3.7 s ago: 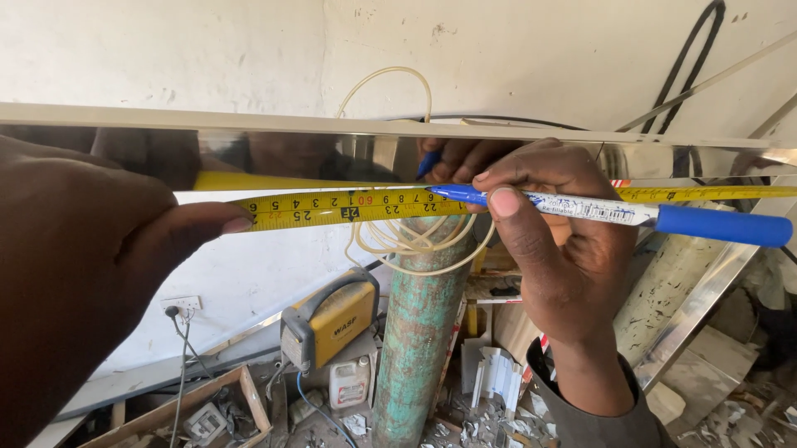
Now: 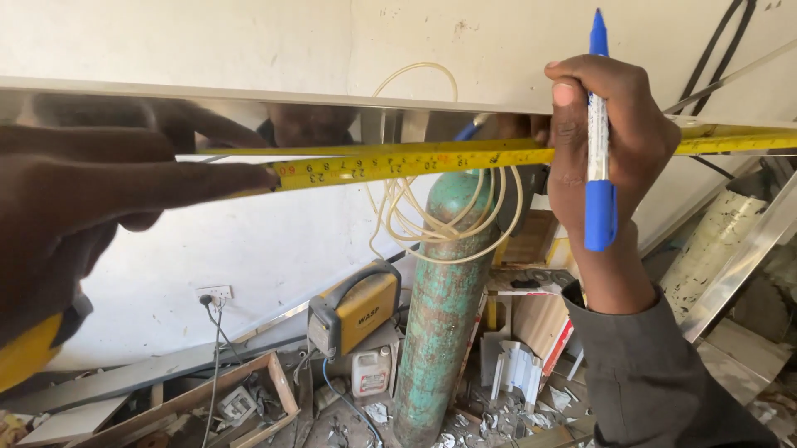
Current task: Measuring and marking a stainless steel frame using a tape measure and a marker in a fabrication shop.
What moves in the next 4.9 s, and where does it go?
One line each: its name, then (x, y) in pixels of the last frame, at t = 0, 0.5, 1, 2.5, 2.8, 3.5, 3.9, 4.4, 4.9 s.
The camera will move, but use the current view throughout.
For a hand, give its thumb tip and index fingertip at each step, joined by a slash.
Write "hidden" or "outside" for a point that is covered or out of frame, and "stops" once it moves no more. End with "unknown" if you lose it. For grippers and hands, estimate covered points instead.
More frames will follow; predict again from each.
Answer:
yellow tape measure: (398, 163) (373, 162) (395, 167) (410, 167) (384, 169) (335, 267) (378, 228) (249, 310) (151, 426)
blue and white marker: (599, 137) (554, 207) (585, 269) (573, 199) (566, 190) (485, 294) (619, 227) (528, 340) (363, 380)
right hand: (569, 88)/(561, 71) (495, 184)/(524, 164) (535, 218)/(541, 230) (528, 159)/(550, 145) (503, 152)/(539, 142) (467, 291)/(463, 271) (580, 190)/(598, 193) (483, 307)/(492, 311) (312, 399)/(334, 359)

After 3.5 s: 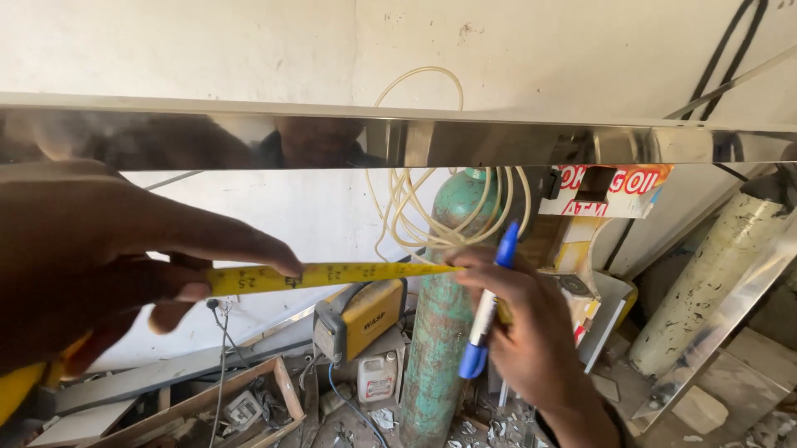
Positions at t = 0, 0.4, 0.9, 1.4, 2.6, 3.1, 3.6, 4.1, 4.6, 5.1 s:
yellow tape measure: (336, 274) (379, 235) (250, 317) (148, 437) (413, 234) (416, 170) (408, 188) (407, 175) (399, 174) (396, 178)
blue and white marker: (489, 302) (628, 235) (533, 352) (363, 390) (584, 238) (578, 186) (635, 192) (641, 192) (644, 191) (585, 206)
left hand: (188, 265)/(294, 275) (220, 262)/(263, 247) (184, 317)/(245, 328) (288, 369)/(303, 376) (143, 238)/(218, 244) (177, 178)/(273, 166) (226, 176)/(187, 217) (132, 174)/(238, 180) (254, 162)/(202, 195) (237, 162)/(219, 167)
right hand: (471, 298)/(467, 279) (586, 196)/(605, 199) (487, 317)/(495, 321) (311, 410)/(333, 369) (527, 195)/(548, 193) (509, 175)/(554, 148) (592, 178)/(548, 149) (586, 173)/(565, 160) (587, 172)/(565, 162) (534, 159)/(536, 153)

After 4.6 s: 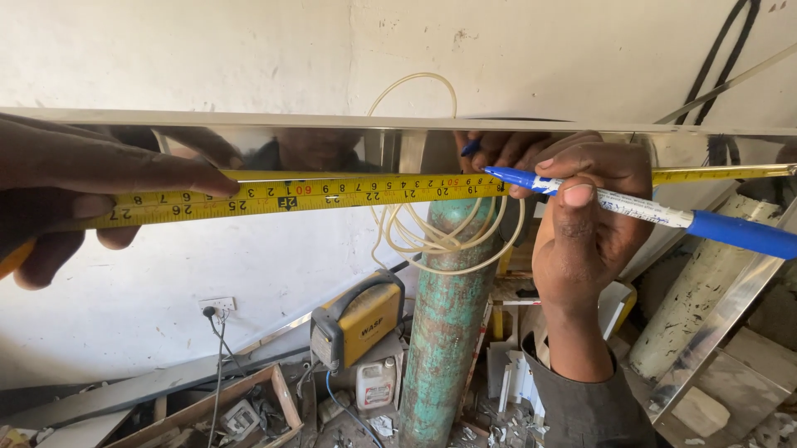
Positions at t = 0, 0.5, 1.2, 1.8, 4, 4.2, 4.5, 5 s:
blue and white marker: (638, 209) (577, 223) (525, 231) (522, 219) (547, 238) (544, 236) (551, 241) (555, 214)
left hand: (237, 178)/(185, 212) (220, 178)/(204, 182) (150, 211)/(228, 183) (149, 215)/(210, 180) unknown
right hand: (578, 190)/(556, 177) (524, 175)/(526, 168) (499, 181)/(490, 203) (496, 177)/(491, 197) (512, 183)/(518, 208) (497, 198)/(513, 211) (494, 200)/(524, 210) (518, 171)/(523, 186)

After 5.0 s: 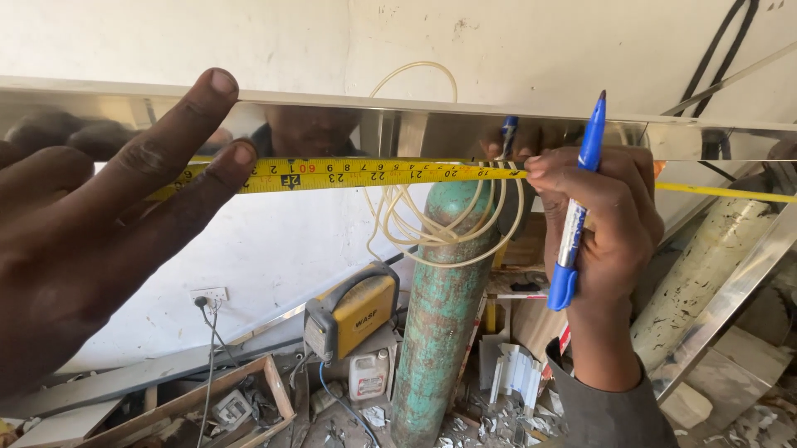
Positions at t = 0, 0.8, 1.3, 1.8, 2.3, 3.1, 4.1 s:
yellow tape measure: (398, 173) (400, 170) (398, 170) (388, 170) (389, 169) (375, 175) (293, 174)
blue and white marker: (578, 205) (584, 168) (590, 169) (585, 175) (577, 179) (610, 229) (470, 212)
left hand: (148, 183)/(238, 147) (142, 168)/(237, 141) (151, 177)/(235, 143) (140, 181)/(234, 139) (133, 182)/(231, 142) (145, 197)/(228, 141) (150, 227)/(241, 144)
right hand: (538, 159)/(545, 175) (509, 158)/(556, 130) (518, 155)/(562, 130) (523, 161)/(555, 141) (523, 159)/(553, 145) (559, 205)/(547, 129) (365, 178)/(376, 165)

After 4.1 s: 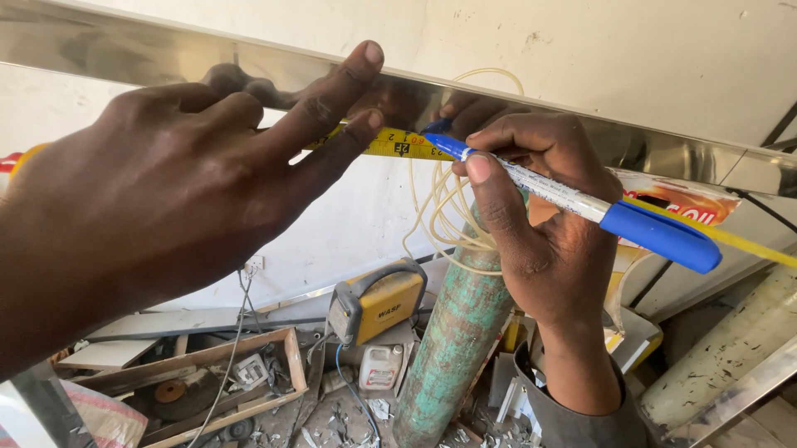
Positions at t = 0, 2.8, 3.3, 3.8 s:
yellow tape measure: (405, 146) (648, 366) (548, 266) (514, 227)
blue and white marker: (570, 200) outside outside outside
right hand: (478, 156)/(486, 147) outside outside outside

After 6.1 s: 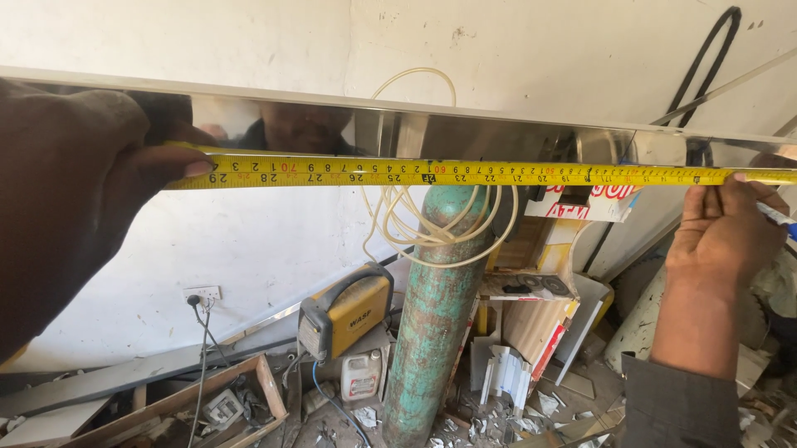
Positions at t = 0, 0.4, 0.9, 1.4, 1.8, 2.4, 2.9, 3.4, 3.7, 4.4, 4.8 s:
yellow tape measure: (430, 173) (430, 173) (427, 172) (428, 172) (427, 168) (450, 201) outside outside outside outside outside
blue and white marker: (776, 217) (779, 221) (775, 220) (772, 219) (770, 215) (782, 234) outside outside outside outside outside
left hand: (212, 145)/(208, 137) (207, 140)/(201, 138) (209, 140)/(197, 170) (217, 139)/(177, 179) (195, 140)/(203, 157) unknown
right hand: (731, 178)/(742, 189) (729, 179)/(741, 187) (725, 176)/(739, 185) (724, 177)/(741, 186) (722, 173)/(741, 183) (723, 183)/(754, 202) outside outside outside outside outside

